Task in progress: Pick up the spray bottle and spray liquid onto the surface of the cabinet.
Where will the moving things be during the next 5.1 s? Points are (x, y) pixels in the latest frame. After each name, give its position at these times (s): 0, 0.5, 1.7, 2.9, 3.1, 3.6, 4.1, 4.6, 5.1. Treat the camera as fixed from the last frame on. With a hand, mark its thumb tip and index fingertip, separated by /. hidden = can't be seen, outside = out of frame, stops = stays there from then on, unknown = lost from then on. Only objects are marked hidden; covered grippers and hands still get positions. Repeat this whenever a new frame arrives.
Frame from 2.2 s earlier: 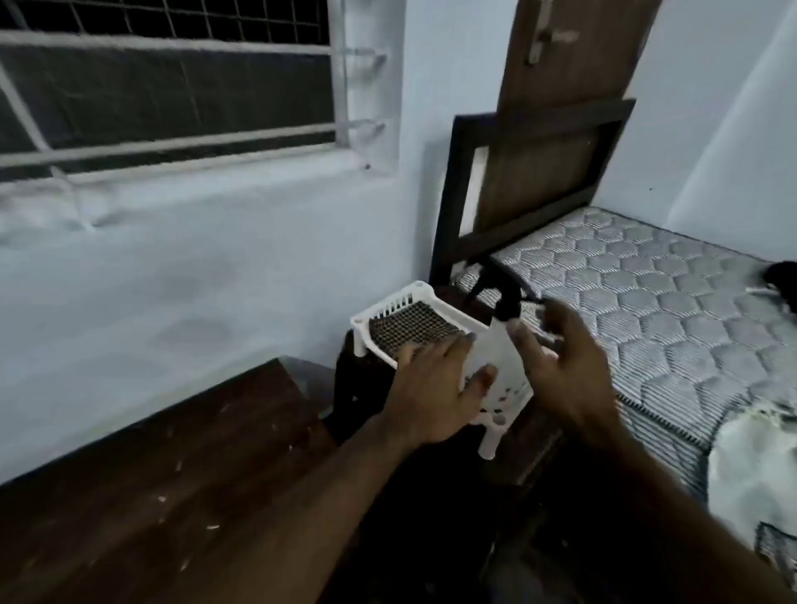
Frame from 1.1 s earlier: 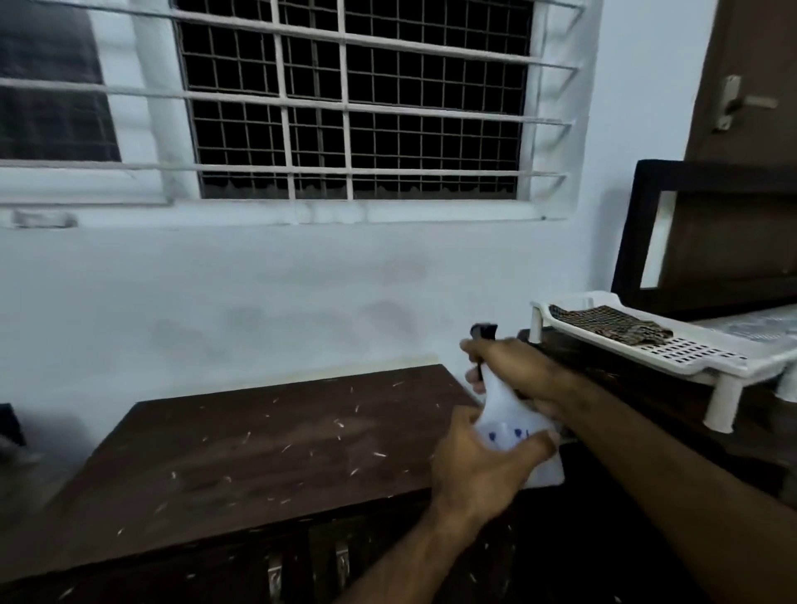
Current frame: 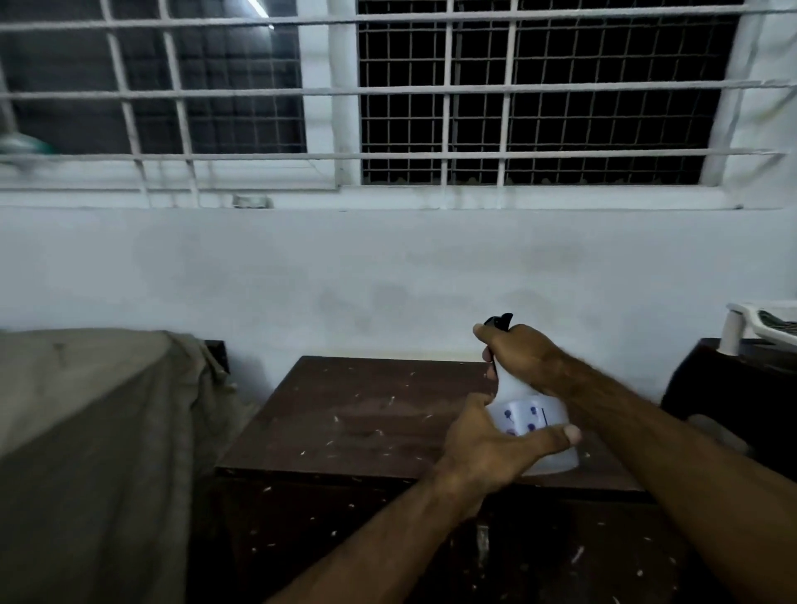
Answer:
white spray bottle with black trigger: (523, 405) (410, 415) (315, 575) outside outside outside outside outside outside
left hand: (584, 435)/(531, 415) (456, 446)/(413, 421) outside/(296, 549) outside outside outside outside outside outside
right hand: (477, 325)/(483, 364) (364, 335)/(369, 375) (246, 463)/(268, 498) (391, 569)/outside (431, 596)/outside outside outside outside outside

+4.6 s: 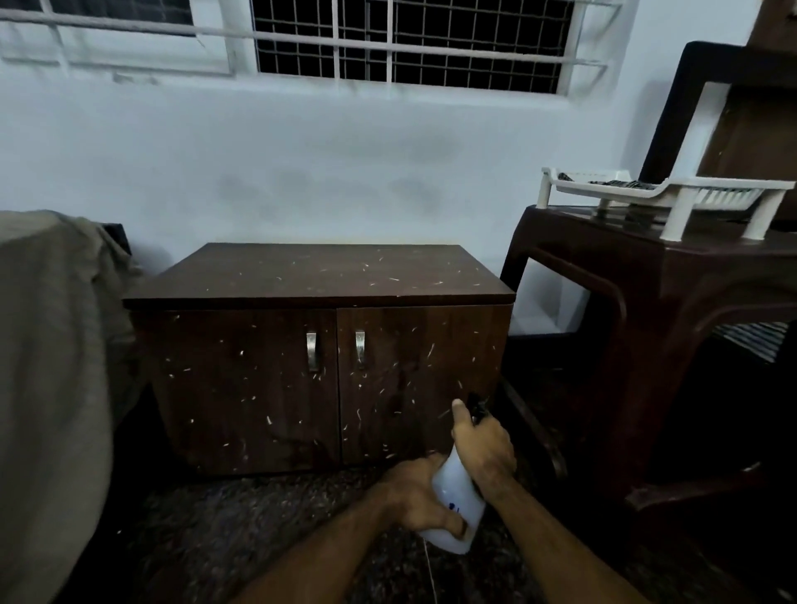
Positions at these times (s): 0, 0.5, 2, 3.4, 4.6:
white spray bottle with black trigger: (458, 483) (420, 526) (213, 533) (365, 460) (460, 187)
left hand: (475, 536)/(462, 467) (425, 574)/(422, 521) (249, 558)/(224, 495) (386, 506)/(367, 444) (498, 210)/(449, 187)
right hand: (457, 400)/(460, 425) (434, 444)/(439, 472) (160, 460)/(191, 460) (340, 366)/(357, 392) (443, 127)/(461, 133)

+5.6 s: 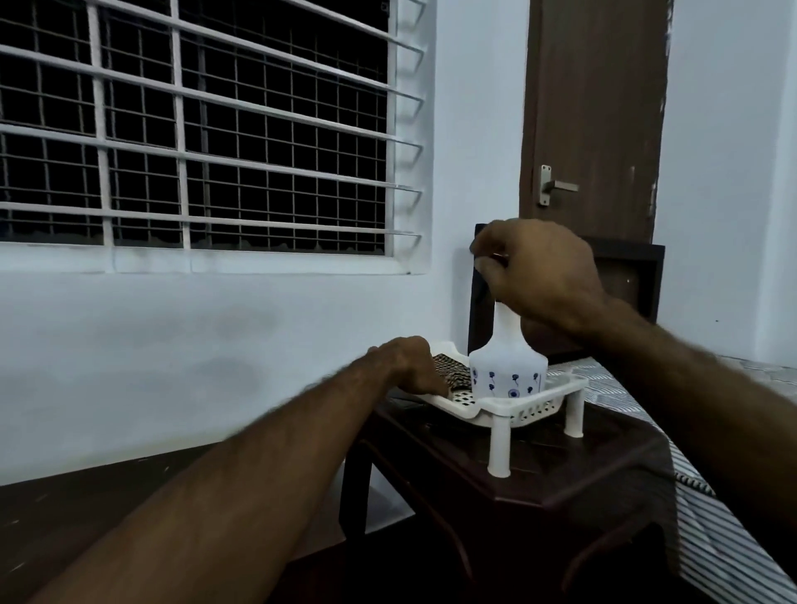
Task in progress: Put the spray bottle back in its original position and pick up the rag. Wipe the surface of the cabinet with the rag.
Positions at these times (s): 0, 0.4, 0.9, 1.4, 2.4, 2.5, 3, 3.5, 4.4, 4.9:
checkered rag: (451, 371) (432, 367) (332, 375) (272, 526) (269, 479) (263, 470) (263, 442) (263, 436) (204, 459) (189, 451)
left hand: (459, 401)/(430, 386) (416, 366)/(420, 361) (311, 335)/(312, 336) (253, 499)/(248, 514) (268, 490)/(270, 469) (265, 476)/(266, 458) (258, 453)/(256, 445) (257, 446)/(257, 438) (192, 464)/(202, 446) (178, 457)/(187, 440)
right hand: (480, 255)/(472, 241) (450, 383)/(447, 354) (377, 330)/(359, 348) (321, 547)/(291, 534) (280, 480)/(290, 456) (276, 466)/(287, 445) (266, 445)/(279, 433) (266, 442)/(279, 430) (202, 459)/(222, 438) (182, 454)/(205, 435)

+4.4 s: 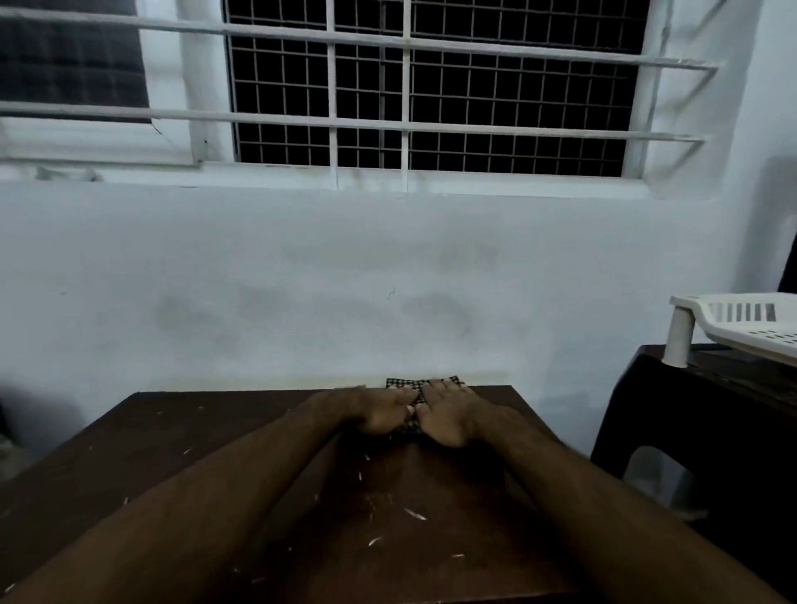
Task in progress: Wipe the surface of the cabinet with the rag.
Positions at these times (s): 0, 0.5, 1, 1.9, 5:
checkered rag: (418, 401) (402, 389) (393, 427) (520, 517) (220, 404)
left hand: (411, 405)/(414, 386) (396, 394)/(397, 377) (371, 435)/(376, 412) (537, 556)/(512, 490) (196, 409)/(218, 393)
right hand: (419, 401)/(431, 381) (397, 391)/(412, 374) (390, 436)/(405, 405) (534, 517)/(525, 466) (219, 405)/(248, 388)

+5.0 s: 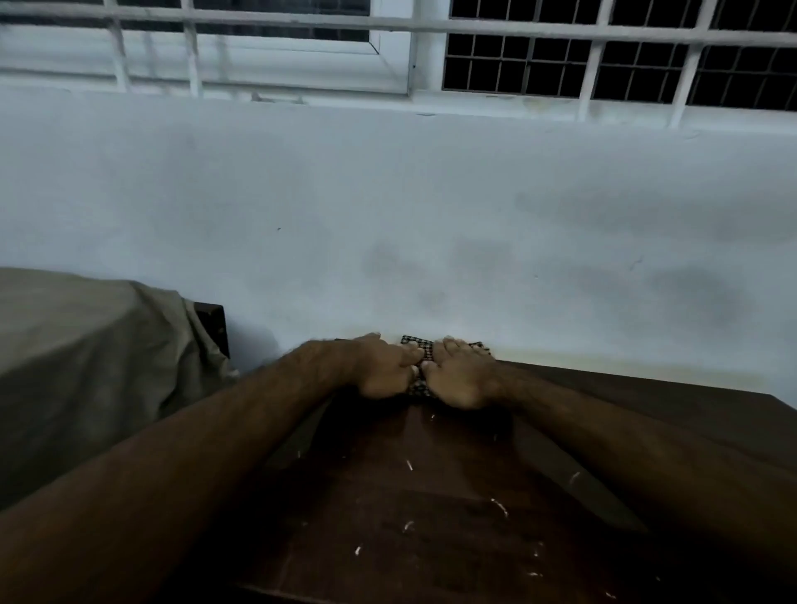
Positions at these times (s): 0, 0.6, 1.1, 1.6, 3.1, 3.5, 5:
checkered rag: (426, 364) (361, 357) (321, 405) (303, 440) (492, 433) (529, 433) (305, 494)
left hand: (417, 367)/(423, 351) (337, 360)/(356, 344) (277, 423)/(301, 385) (264, 461)/(284, 423) (491, 468)/(477, 418) (534, 450)/(517, 405) (290, 521)/(315, 451)

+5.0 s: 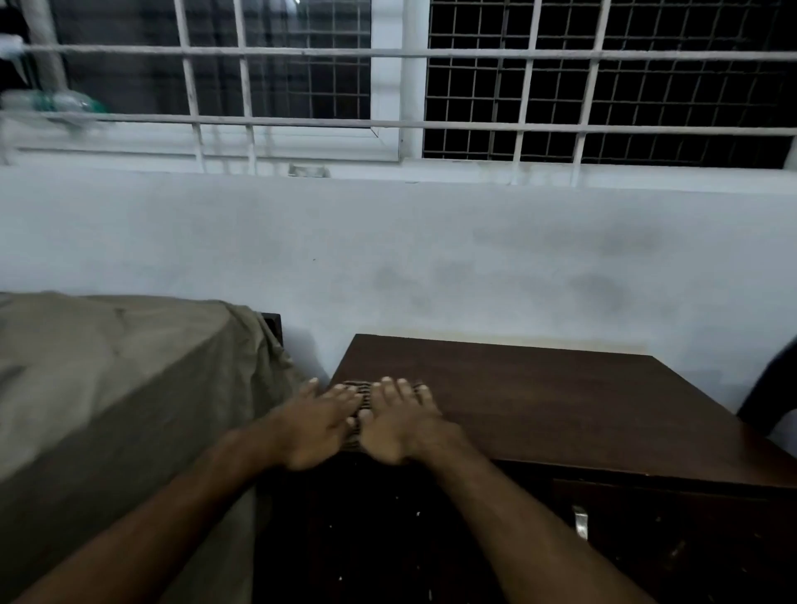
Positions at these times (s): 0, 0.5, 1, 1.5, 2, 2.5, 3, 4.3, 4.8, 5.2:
checkered rag: (361, 406) (397, 404) (674, 441) (770, 488) outside (666, 482) (424, 450) (445, 455) (746, 488) outside
left hand: (358, 411)/(364, 386) (390, 410)/(390, 379) (681, 446)/(652, 411) (784, 503)/(744, 445) (788, 485)/(774, 449) (636, 478)/(639, 446) (395, 452)/(404, 431) (425, 440)/(435, 410) (715, 472)/(708, 457) outside/(794, 479)
right hand: (363, 409)/(377, 380) (399, 404)/(402, 376) (675, 436)/(659, 404) (775, 480)/(748, 437) outside (703, 500)/(691, 471) (448, 455)/(443, 441) (470, 462)/(462, 441) (777, 504)/(756, 474) outside

